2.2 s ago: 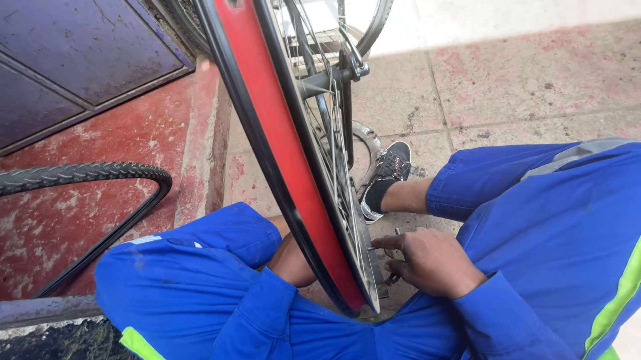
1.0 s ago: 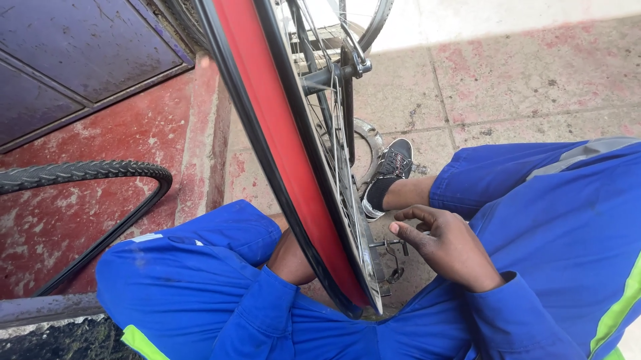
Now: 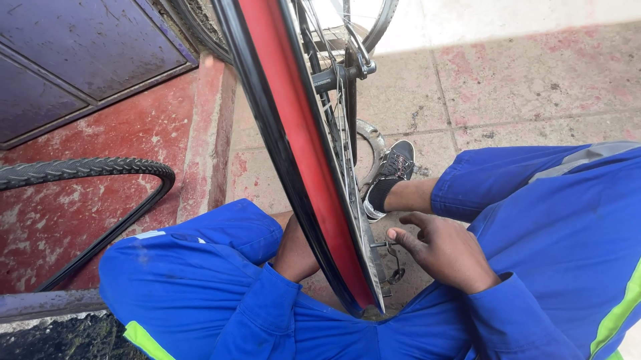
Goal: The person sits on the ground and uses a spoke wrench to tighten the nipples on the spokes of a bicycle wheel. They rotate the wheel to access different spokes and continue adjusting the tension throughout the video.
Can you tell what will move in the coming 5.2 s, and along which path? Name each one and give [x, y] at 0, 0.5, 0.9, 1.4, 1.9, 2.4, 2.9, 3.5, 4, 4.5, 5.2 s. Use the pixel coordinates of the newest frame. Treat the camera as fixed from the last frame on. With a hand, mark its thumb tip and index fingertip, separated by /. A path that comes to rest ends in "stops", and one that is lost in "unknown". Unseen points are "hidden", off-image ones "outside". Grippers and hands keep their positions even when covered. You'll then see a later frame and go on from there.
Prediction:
bicycle wheel with red rim tape: [312, 140] [308, 137] [307, 134] [314, 137] [376, 139] [380, 134] [381, 134] [390, 140] [379, 160] [296, 157] [297, 158]
left hand: [325, 209]/[342, 193] [326, 235]/[350, 207] [309, 233]/[322, 221] [335, 221]/[332, 225] [324, 206]/[330, 197] [325, 202]/[329, 196] [325, 202]/[329, 196] [326, 204]/[331, 200] [328, 201]/[333, 197] [333, 204]/[337, 202] [334, 205]/[348, 202]
right hand: [392, 227]/[407, 222] [400, 216]/[405, 215] [400, 221]/[407, 223] [404, 221]/[407, 224] [417, 227]/[415, 223] [418, 215]/[416, 209] [411, 215]/[408, 212] [409, 214]/[413, 220] [408, 214]/[415, 226] [403, 208]/[402, 217] [400, 209]/[398, 215]

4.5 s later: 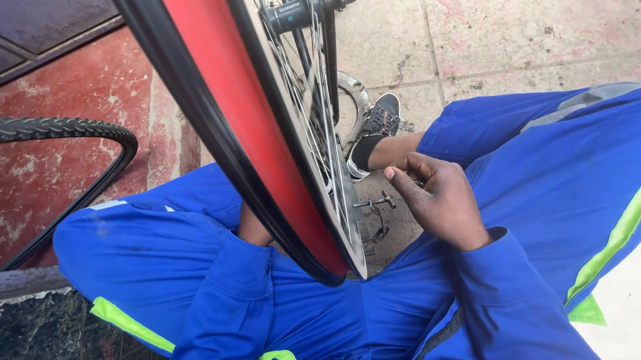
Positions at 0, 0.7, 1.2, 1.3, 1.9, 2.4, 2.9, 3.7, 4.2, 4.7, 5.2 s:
bicycle wheel with red rim tape: [275, 120] [276, 119] [357, 112] [371, 107] [361, 91] [373, 91] [363, 96] [270, 149] [290, 132] [338, 110] [274, 142]
left hand: [318, 170]/[322, 168] [319, 170]/[333, 166] [298, 166]/[319, 141] [301, 165]/[322, 138] [306, 169]/[317, 145] [326, 165]/[340, 145] [330, 165]/[331, 169] [295, 137]/[295, 115] [285, 156]/[313, 144] [322, 158]/[331, 164] [287, 150]/[306, 140]
right hand: [393, 172]/[391, 182] [389, 173]/[386, 180] [404, 190]/[399, 193] [401, 186]/[399, 190] [409, 169]/[416, 179] [406, 171]/[413, 178] [409, 172]/[409, 175] [399, 173]/[404, 178] [402, 174]/[408, 181] stops

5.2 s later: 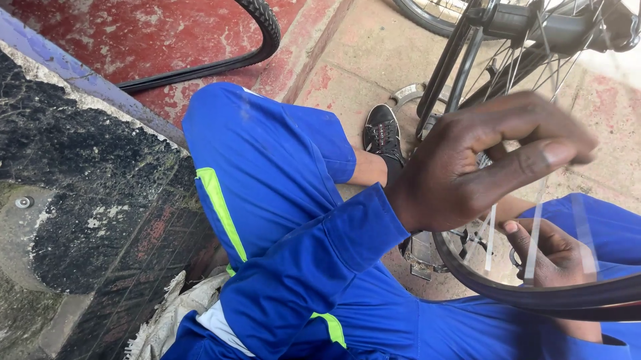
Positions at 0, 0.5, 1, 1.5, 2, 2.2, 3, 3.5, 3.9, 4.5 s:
small metal spoke wrench: [516, 257] [516, 257] [513, 255] [514, 255] [477, 227] [467, 229] [472, 241] [467, 238] [465, 241] [462, 242]
left hand: [558, 156]/[581, 158] [546, 163]/[559, 158] [530, 161]/[541, 159] [524, 156]/[537, 150] [464, 193]/[466, 183] [466, 197]/[470, 190] [472, 200]/[473, 193] [478, 203]/[482, 199] stops
right hand: [511, 228]/[509, 237] [509, 226]/[505, 236] [509, 225]/[506, 238] [510, 224]/[505, 233] [492, 226]/[485, 212] [475, 230]/[466, 212] [490, 235]/[468, 222] [486, 233]/[463, 225] [478, 231]/[457, 230] [475, 231]/[457, 247]

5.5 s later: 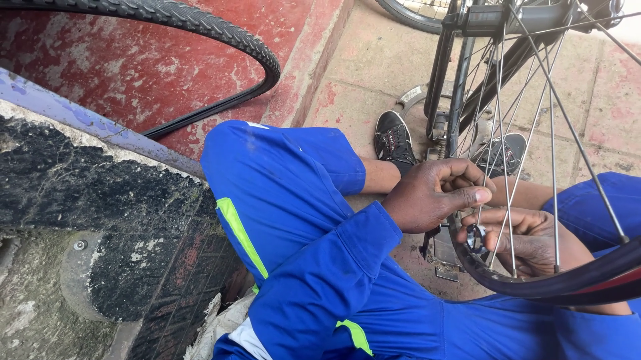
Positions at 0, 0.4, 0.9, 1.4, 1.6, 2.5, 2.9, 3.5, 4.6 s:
bicycle wheel with red rim tape: [536, 130] [534, 131] [546, 139] [501, 138] [489, 136] [407, 113] [396, 108] stops
small metal spoke wrench: [476, 238] [473, 229] [459, 224] hidden hidden [456, 227] [452, 229] [450, 225] [452, 230]
left hand: [484, 199]/[486, 192] [480, 197]/[482, 192] [476, 190]/[475, 188] [470, 201]/[464, 181] [469, 201]/[462, 184] [444, 204]/[439, 177] [451, 194]/[437, 172] [442, 195]/[429, 173] [449, 195]/[436, 173]
right hand: [491, 240]/[471, 219] [479, 238]/[473, 219] [460, 240]/[462, 222] [469, 241]/[471, 241] [461, 231]/[470, 229] [447, 242]/[457, 231] [439, 236]/[448, 222] [443, 241]/[450, 224] [438, 236]/[446, 229]

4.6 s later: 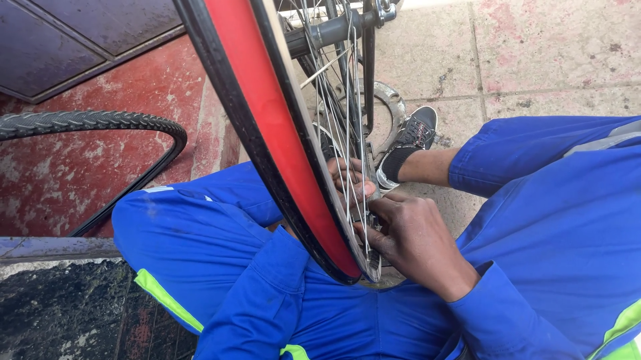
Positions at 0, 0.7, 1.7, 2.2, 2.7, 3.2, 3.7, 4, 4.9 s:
bicycle wheel with red rim tape: [295, 125] [302, 126] [321, 122] [318, 123] [311, 124] [312, 124] [308, 125] [317, 122] [313, 123]
small metal spoke wrench: [372, 219] [374, 219] [375, 215] [412, 179] [375, 213] [373, 212] [370, 214] [372, 214] [372, 223]
left hand: [366, 186]/[358, 167] [365, 225]/[370, 190] [366, 189]/[367, 171] [361, 188]/[368, 178] [353, 191]/[360, 178] [351, 195]/[357, 178] [353, 195]/[356, 176] [352, 202]/[354, 180] [361, 193]/[356, 170]
right hand: [358, 229]/[368, 219] [365, 228]/[387, 225] [367, 226]/[386, 233] [394, 189]/[407, 168] [369, 221]/[378, 212] [367, 224]/[375, 211] [365, 228]/[376, 215] [368, 230]/[372, 218] [376, 226]/[365, 218]

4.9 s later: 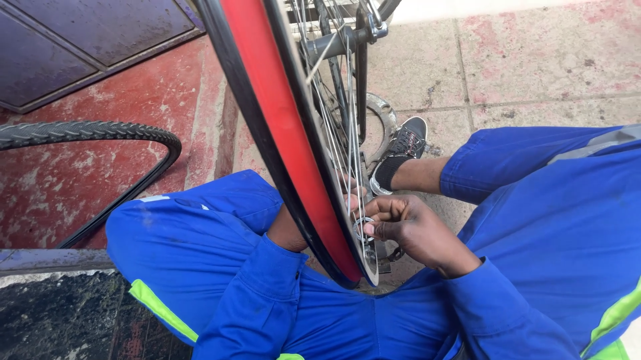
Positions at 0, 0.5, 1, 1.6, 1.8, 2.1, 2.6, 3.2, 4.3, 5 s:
bicycle wheel with red rim tape: [306, 130] [303, 126] [330, 123] [321, 126] [328, 130] [326, 132] [331, 132] [317, 128] [315, 131] [322, 129]
small metal spoke wrench: [365, 227] [406, 187] [408, 197] [415, 211] [412, 216] [409, 220] hidden hidden hidden hidden
left hand: [354, 198]/[348, 176] [358, 202]/[355, 182] [333, 201]/[342, 185] [282, 194]/[289, 188] [298, 181]/[304, 174] [301, 178]/[307, 174] [302, 177]/[308, 174] [305, 177]/[310, 181] [305, 176]/[308, 184] [322, 202]/[323, 199]
right hand: [369, 230]/[358, 223] [407, 182]/[409, 171] [408, 186]/[410, 178] [409, 194]/[404, 191] [403, 195]/[398, 209] [412, 208]/[405, 205] [432, 238]/[414, 215] [410, 202]/[424, 221] [415, 209]/[414, 210] [396, 228]/[393, 217]

